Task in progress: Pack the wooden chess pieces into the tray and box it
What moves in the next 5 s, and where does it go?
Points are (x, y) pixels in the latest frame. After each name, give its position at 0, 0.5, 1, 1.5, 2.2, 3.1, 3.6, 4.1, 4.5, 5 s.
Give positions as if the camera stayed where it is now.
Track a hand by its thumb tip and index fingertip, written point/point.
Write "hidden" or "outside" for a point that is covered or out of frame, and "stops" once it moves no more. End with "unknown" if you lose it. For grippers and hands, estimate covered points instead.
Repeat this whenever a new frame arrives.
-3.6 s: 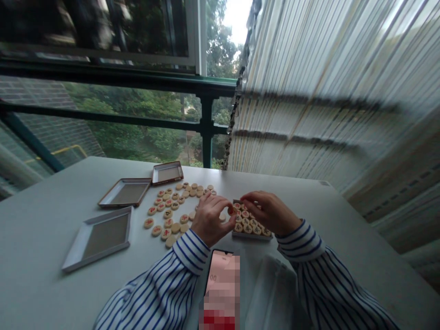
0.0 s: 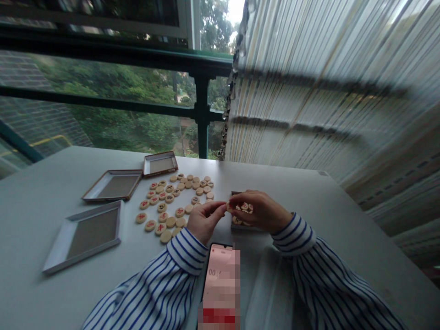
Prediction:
round wooden chess piece: (228, 206) (243, 202) (245, 205) (244, 207) (245, 209) stops
left hand: (229, 207)/(229, 205) (230, 219)/(231, 210) (230, 222)/(235, 214) (231, 222)/(235, 213) (231, 222)/(235, 214) (230, 222)/(235, 214) (228, 218)/(232, 211) (212, 199)/(212, 194) (193, 185)/(190, 181) (158, 190)/(159, 186)
right hand: (234, 211)/(230, 208) (246, 204)/(242, 201) (248, 208)/(247, 207) (247, 211)/(247, 211) (249, 213)/(246, 213) (249, 214)/(245, 215) (257, 191)/(251, 188) (259, 184)/(252, 179) (261, 183)/(252, 177) (249, 195)/(241, 189)

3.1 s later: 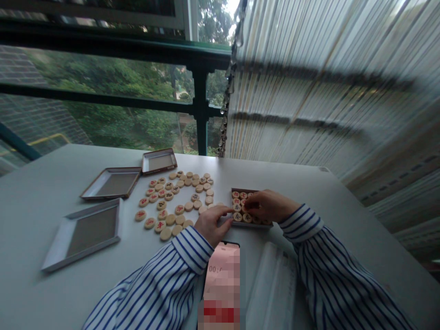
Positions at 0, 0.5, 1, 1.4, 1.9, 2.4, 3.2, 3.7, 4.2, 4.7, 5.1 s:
round wooden chess piece: (162, 214) (162, 214) (162, 214) (162, 214) (162, 214) (162, 214) (165, 214) (166, 212) (166, 211) (165, 202) (169, 203)
left hand: (231, 219)/(235, 211) (228, 215)/(232, 208) (212, 196)/(211, 191) (192, 182)/(189, 178) (156, 188)/(157, 183) (161, 210)/(161, 204) (166, 214)/(167, 207) (167, 215)/(168, 206) (166, 212)/(167, 206) (168, 206)/(166, 200) (172, 206)/(169, 200)
right hand: (249, 211)/(246, 212) (257, 188)/(251, 184) (259, 180)/(252, 175) (261, 180)/(252, 173) (249, 191)/(241, 185) (204, 198)/(196, 196) (192, 209)/(185, 209) (192, 210)/(184, 210) (192, 211)/(184, 211) (193, 211)/(186, 210) (196, 206)/(188, 204)

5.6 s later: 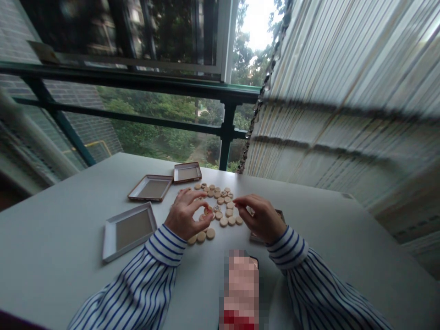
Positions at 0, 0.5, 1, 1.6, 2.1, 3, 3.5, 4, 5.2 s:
round wooden chess piece: (209, 210) (227, 208) (246, 210) (260, 215) (260, 218) (259, 218) (260, 218) (259, 220) (273, 219)
left hand: (209, 213)/(208, 208) (229, 211)/(227, 205) (249, 213)/(246, 207) (262, 219)/(259, 212) (262, 226)/(260, 220) (259, 222)/(259, 218) (262, 225)/(261, 217) (259, 222)/(257, 217) (252, 233)/(255, 221)
right hand: (240, 209)/(233, 204) (255, 207)/(247, 203) (267, 209)/(259, 203) (273, 214)/(266, 211) (264, 222)/(259, 219) (261, 224)/(258, 220) (264, 221)/(259, 222) (261, 225)/(258, 219) (276, 222)/(273, 219)

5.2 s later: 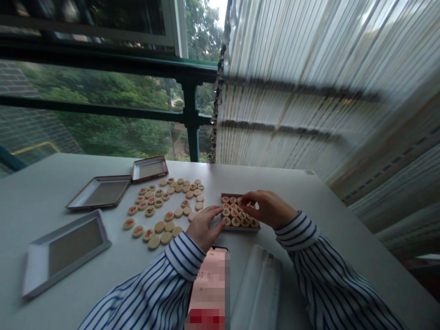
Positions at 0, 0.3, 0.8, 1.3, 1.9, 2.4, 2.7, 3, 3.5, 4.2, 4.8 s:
round wooden chess piece: (241, 204) (243, 208) (243, 209) (243, 210) (243, 210) stops
left hand: (222, 222)/(225, 209) (222, 223)/(225, 210) (222, 224)/(225, 211) (222, 224)/(226, 211) (221, 224)/(226, 211) (222, 225)/(225, 211) (222, 224)/(225, 212) (222, 225)/(225, 212) (221, 224)/(224, 211) (221, 219)/(223, 218) (222, 218)/(224, 213)
right hand: (244, 208)/(242, 204) (245, 210)/(244, 209) (243, 212)/(244, 211) (244, 213)/(243, 213) (247, 215)/(243, 216) (247, 215)/(243, 215) (246, 214)/(244, 215) (246, 215)/(244, 215) (249, 209)/(247, 209) (251, 198)/(249, 198) (245, 201)/(242, 201)

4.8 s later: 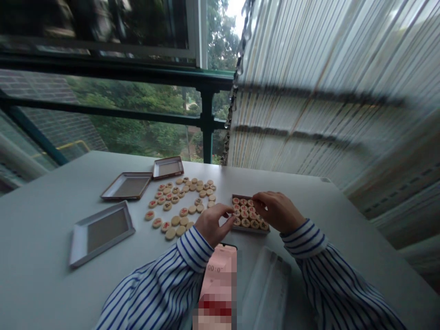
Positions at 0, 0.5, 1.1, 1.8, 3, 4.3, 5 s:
round wooden chess piece: (166, 226) (166, 226) (166, 226) (165, 226) (164, 219) (190, 210) (220, 211)
left hand: (233, 218)/(234, 213) (195, 206)/(196, 200) (165, 210)/(167, 207) (162, 230)/(171, 219) (164, 223)/(166, 215) (191, 215)/(192, 207) (221, 215)/(222, 208)
right hand: (256, 203)/(253, 203) (248, 207)/(245, 206) (220, 212)/(215, 211) (192, 217)/(186, 215) (193, 219)/(188, 217) (225, 205)/(220, 202) (240, 208)/(235, 205)

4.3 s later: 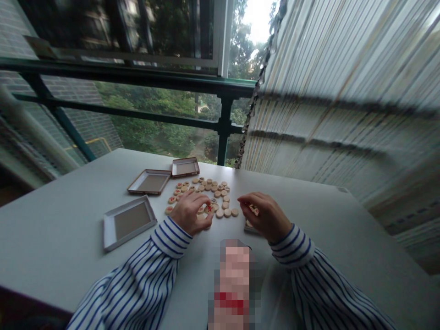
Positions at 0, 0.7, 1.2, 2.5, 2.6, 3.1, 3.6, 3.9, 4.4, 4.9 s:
round wooden chess piece: (209, 208) (238, 212) (249, 210) (255, 217) (255, 217) (254, 213) (254, 214) (261, 212) (275, 212) (277, 216)
left hand: (210, 213)/(211, 206) (238, 215)/(240, 209) (248, 216)/(250, 209) (255, 224)/(254, 214) (256, 224)/(255, 214) (255, 217)/(253, 211) (252, 218)/(251, 215) (249, 224)/(249, 213) (247, 227)/(250, 215) (246, 228)/(250, 215)
right hand: (243, 206)/(238, 203) (257, 210)/(252, 207) (266, 209)/(261, 209) (259, 216)/(256, 217) (259, 216)/(256, 216) (258, 222)/(254, 215) (258, 220)/(255, 215) (264, 218)/(260, 213) (277, 215)/(274, 211) (279, 218)/(276, 216)

